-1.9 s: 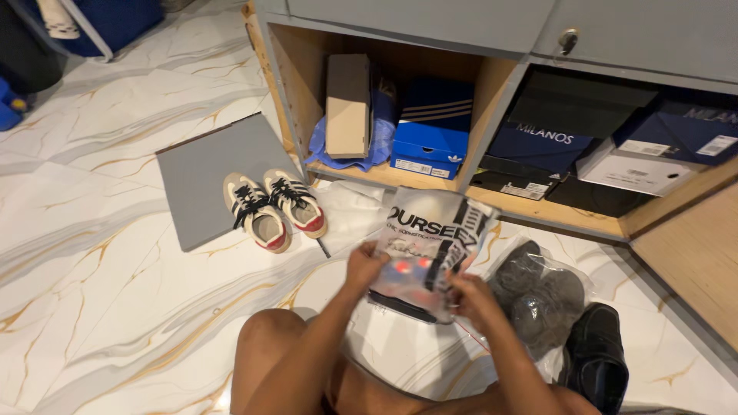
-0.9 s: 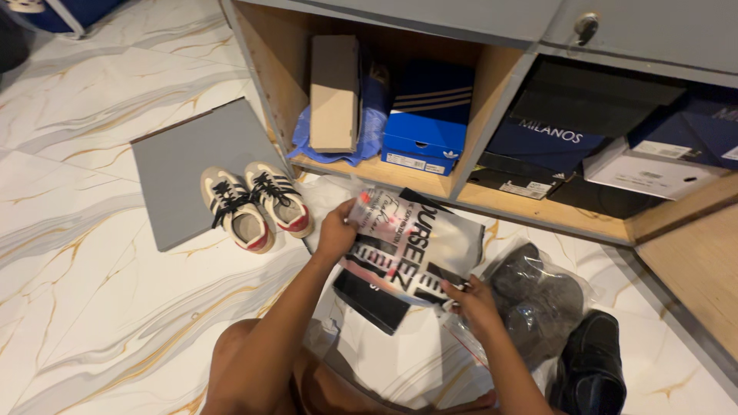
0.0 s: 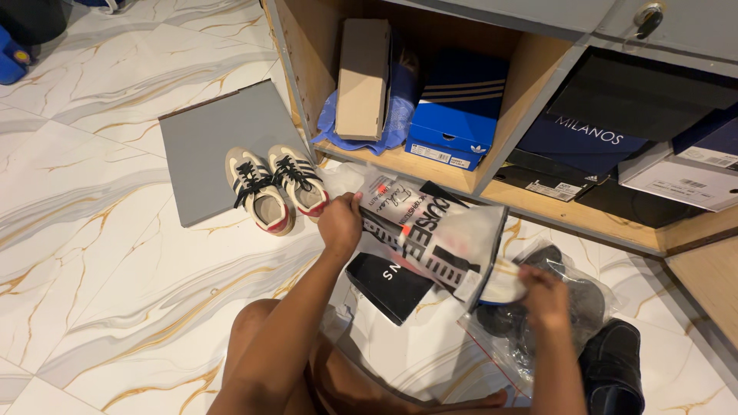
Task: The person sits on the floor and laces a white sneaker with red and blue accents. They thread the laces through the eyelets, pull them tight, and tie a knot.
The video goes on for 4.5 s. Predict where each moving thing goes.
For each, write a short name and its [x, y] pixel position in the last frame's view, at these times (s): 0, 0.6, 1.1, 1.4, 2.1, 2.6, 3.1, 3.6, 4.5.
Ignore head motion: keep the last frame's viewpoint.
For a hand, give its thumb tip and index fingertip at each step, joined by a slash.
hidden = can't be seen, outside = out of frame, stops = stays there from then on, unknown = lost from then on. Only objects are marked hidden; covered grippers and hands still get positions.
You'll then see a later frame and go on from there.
frosted plastic shoe bag with black print: [429, 234] [423, 235] [434, 222] [430, 222] [442, 253] [412, 250] [438, 231] [423, 254] [460, 270]
white sneaker with red and blue accents: [484, 274] [608, 312] [595, 312] stops
white sneaker with red and blue accents: hidden hidden hidden hidden [464, 243] [484, 249] [693, 255] [697, 256] [676, 245]
left hand: [361, 195]/[357, 205] [361, 191]/[354, 202] [380, 218]/[383, 210] [371, 215]/[381, 207] [379, 237]/[381, 234] [351, 218]/[353, 217] [360, 241]/[362, 245] [392, 306]/[389, 308] [475, 338]/[476, 331]
right hand: [523, 275]/[521, 271] [698, 365]/[691, 359] [474, 264]/[472, 259] [519, 253]/[520, 243] [508, 258]/[509, 260] [539, 253]/[540, 241] outside outside [726, 319]/outside

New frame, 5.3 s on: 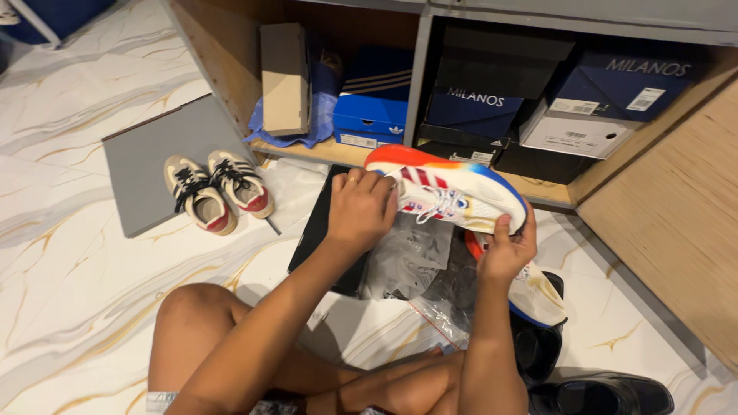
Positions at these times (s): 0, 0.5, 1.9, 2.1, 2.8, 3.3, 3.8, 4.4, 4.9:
white sneaker with red and blue accents: [444, 190] [377, 221] [328, 201] [324, 199] [337, 201] [323, 210] [323, 210] [338, 200] [324, 171]
white shoelace: [436, 207] [370, 231] [333, 202] [340, 208] [415, 216] [393, 217] [378, 243] [352, 229] [341, 184]
left hand: [392, 196]/[387, 190] [355, 217]/[335, 219] [321, 209]/[319, 187] [318, 235]/[317, 209] [327, 229]/[322, 222] [282, 122]/[290, 136] [294, 185]/[282, 186] [336, 215]/[336, 208] [314, 202]/[324, 189]
right hand: [503, 212]/[518, 197] [434, 227]/[449, 209] [378, 228]/[386, 222] [359, 230]/[353, 241] [511, 228]/[494, 235] [577, 266]/[556, 276] [490, 249]/[493, 234] [370, 230]/[367, 226] [356, 209]/[360, 202]

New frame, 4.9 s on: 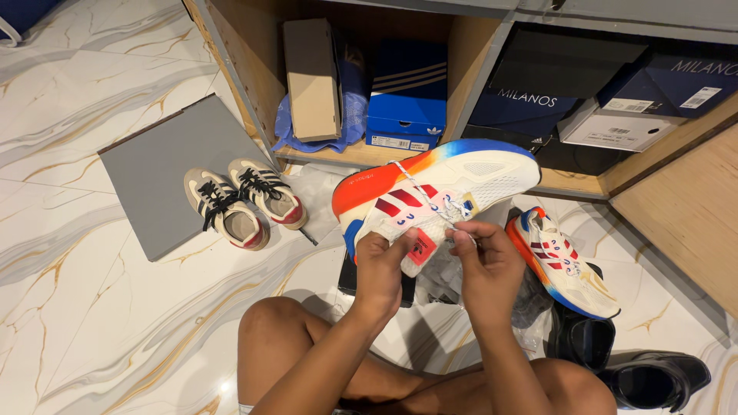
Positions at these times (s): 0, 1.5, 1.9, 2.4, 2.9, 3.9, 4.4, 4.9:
white sneaker with red and blue accents: [429, 198] [418, 156] [429, 152] [409, 185] [402, 208] [396, 200] [398, 202] [392, 224]
white shoelace: [436, 207] [421, 138] [381, 204] [353, 231] [391, 214] [386, 209] [391, 208] [399, 210]
left hand: [411, 230]/[417, 214] [418, 189]/[431, 192] [404, 174]/[418, 160] [350, 201]/[394, 187] [364, 225]/[396, 209] [372, 225]/[386, 213] [377, 219]/[391, 208] [379, 214]/[388, 204]
right hand: [458, 234]/[460, 226] [423, 179]/[427, 175] [345, 335]/[340, 322] [353, 318]/[346, 311] [419, 214]/[425, 209] [405, 219]/[404, 208] [420, 214]/[420, 206] [419, 221]/[418, 212]

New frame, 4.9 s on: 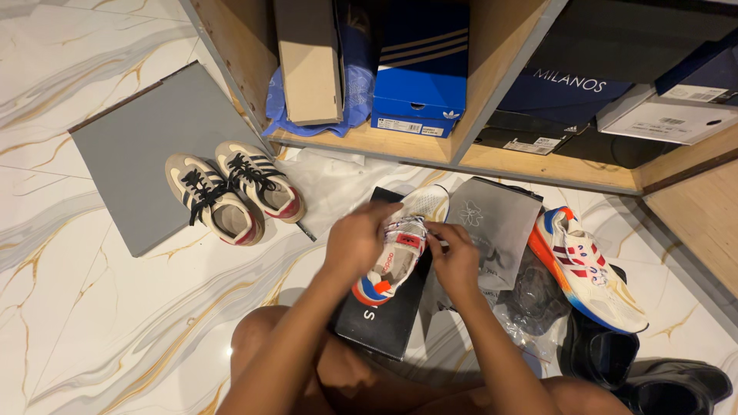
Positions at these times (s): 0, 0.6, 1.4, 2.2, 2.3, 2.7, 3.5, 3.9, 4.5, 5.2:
white sneaker with red and blue accents: [400, 244] [393, 238] [412, 205] [423, 213] [426, 219] [427, 228] [434, 227] [466, 223] [461, 216] [420, 254]
black shoebox with white lettering: [386, 288] [386, 288] [404, 252] [418, 260] stops
white shoelace: [409, 225] [404, 224] [418, 189] [438, 199] [439, 209] [499, 239] [485, 255] [486, 246] [477, 225] [420, 233]
left hand: [386, 231]/[396, 218] [374, 222]/[374, 214] [386, 219]/[377, 201] [407, 205]/[412, 198] [411, 211]/[412, 204] [426, 237]/[417, 232] [436, 220]/[442, 222] [467, 205]/[464, 199] [474, 229]/[454, 228] [414, 243]/[414, 237]
right hand: [431, 237]/[430, 227] [435, 243]/[440, 236] [434, 267]/[444, 249] [464, 207]/[458, 209] [472, 217]/[464, 220] [570, 266]/[545, 262] [444, 264]/[445, 249] [421, 257]/[456, 237] [479, 244]/[498, 226] [421, 279]/[442, 251]

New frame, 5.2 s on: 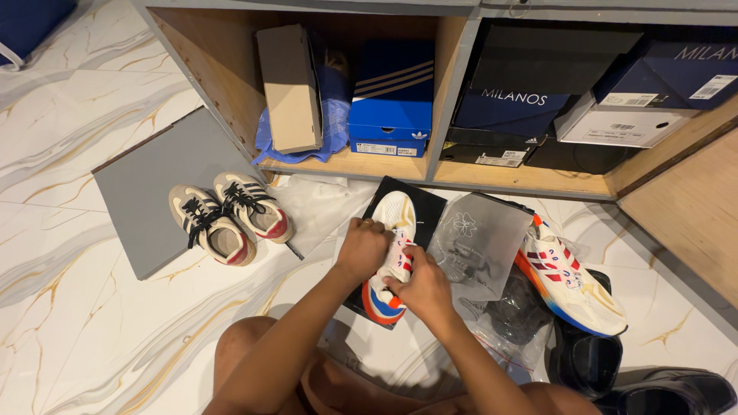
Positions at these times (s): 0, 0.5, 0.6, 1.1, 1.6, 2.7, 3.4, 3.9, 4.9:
white sneaker with red and blue accents: [390, 254] [376, 263] [377, 263] [384, 244] [393, 241] [388, 237] [404, 229] [411, 230] [411, 230]
white shoelace: [390, 235] [325, 227] [330, 233] [364, 216] [397, 230] [396, 214] [438, 196] [433, 211] [472, 243]
left hand: [384, 244]/[385, 239] [263, 206]/[272, 212] [287, 211]/[286, 209] [347, 214]/[351, 204] [378, 263]/[380, 239] [365, 234]/[369, 223] [394, 248]/[380, 242] [398, 247]/[386, 240] [405, 248]/[386, 240]
right hand: [391, 276]/[408, 249] [411, 267]/[416, 241] [407, 268]/[410, 242] [406, 261]/[413, 243] [407, 230]/[411, 221] [396, 205]/[398, 206] [466, 172]/[456, 178] [458, 194]/[468, 182] [558, 190]/[558, 187]

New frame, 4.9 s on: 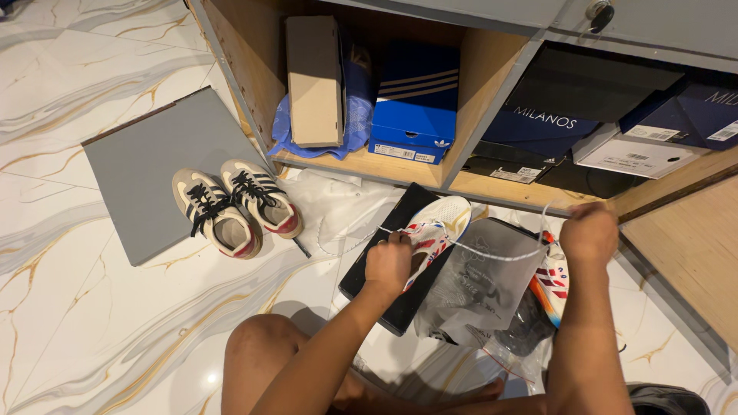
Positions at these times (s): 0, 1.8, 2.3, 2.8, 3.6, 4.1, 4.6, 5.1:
white sneaker with red and blue accents: [429, 237] [427, 238] [429, 237] [427, 235] [433, 234] [427, 235] [406, 253] [403, 252]
white shoelace: [484, 254] [542, 198] [469, 248] [444, 222] [488, 211] [546, 163] [556, 199] [454, 257]
left hand: [422, 255]/[402, 245] [399, 246]/[402, 230] [400, 247]/[403, 231] [400, 248]/[403, 227] [403, 249]/[403, 231] [405, 249]/[404, 224] [376, 267]/[382, 241] [377, 257]/[379, 250]
right hand: [575, 210]/[575, 207] [652, 163]/[645, 158] [565, 297]/[542, 267] [442, 223]/[447, 222] [565, 137]/[531, 134] [627, 133]/[602, 120] [711, 158]/[680, 174] [575, 246]/[564, 254]

